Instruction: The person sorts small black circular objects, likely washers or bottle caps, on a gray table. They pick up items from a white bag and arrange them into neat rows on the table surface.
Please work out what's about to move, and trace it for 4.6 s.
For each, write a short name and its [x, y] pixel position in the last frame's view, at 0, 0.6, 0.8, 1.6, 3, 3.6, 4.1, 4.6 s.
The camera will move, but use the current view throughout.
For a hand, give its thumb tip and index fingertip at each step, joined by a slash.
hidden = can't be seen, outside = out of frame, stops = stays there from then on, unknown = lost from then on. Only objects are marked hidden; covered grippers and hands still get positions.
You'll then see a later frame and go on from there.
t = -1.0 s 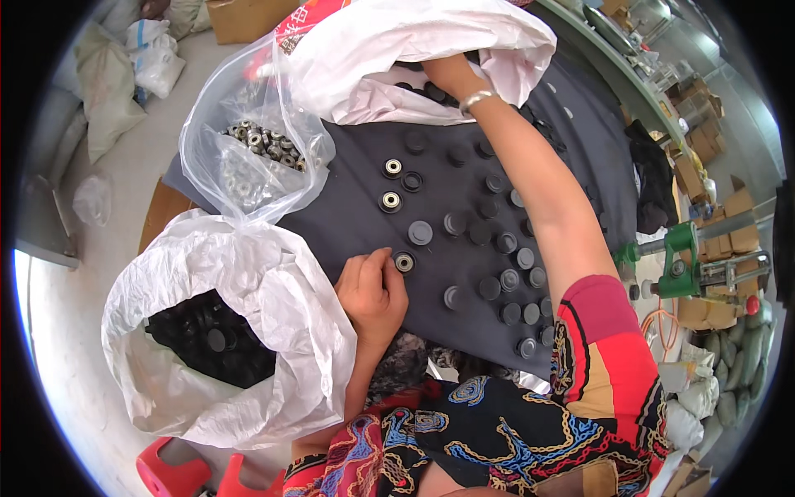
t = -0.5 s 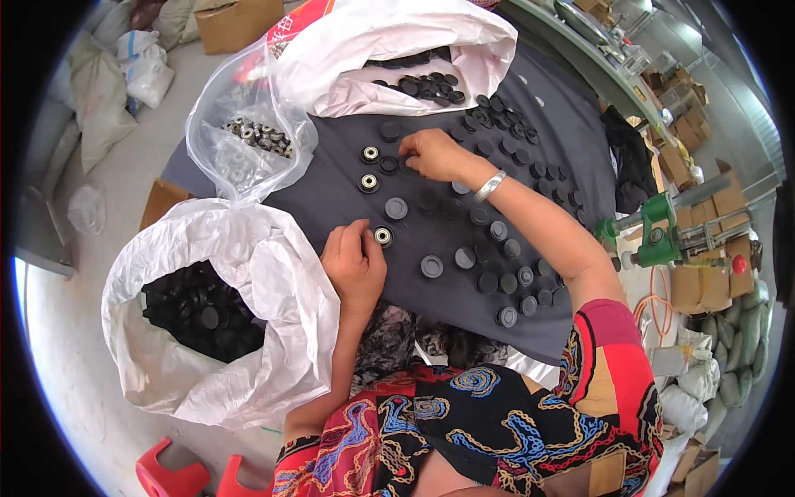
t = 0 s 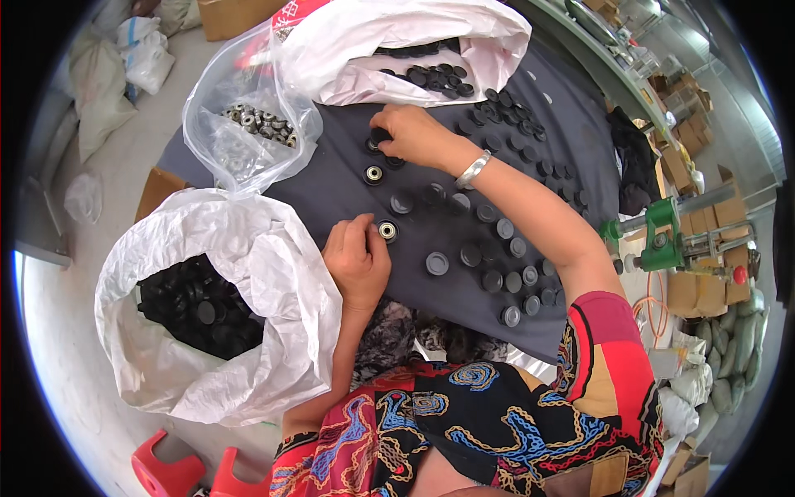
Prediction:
black round plastic cap: [394, 162] [392, 154] [398, 152] [372, 169] stops
right hand: [386, 147]/[379, 132] [392, 166]/[395, 146] [395, 164]/[392, 143] [380, 179]/[370, 164] [456, 79]/[450, 73] [464, 68]/[463, 59] [467, 79]/[454, 73] [462, 78]/[462, 71]

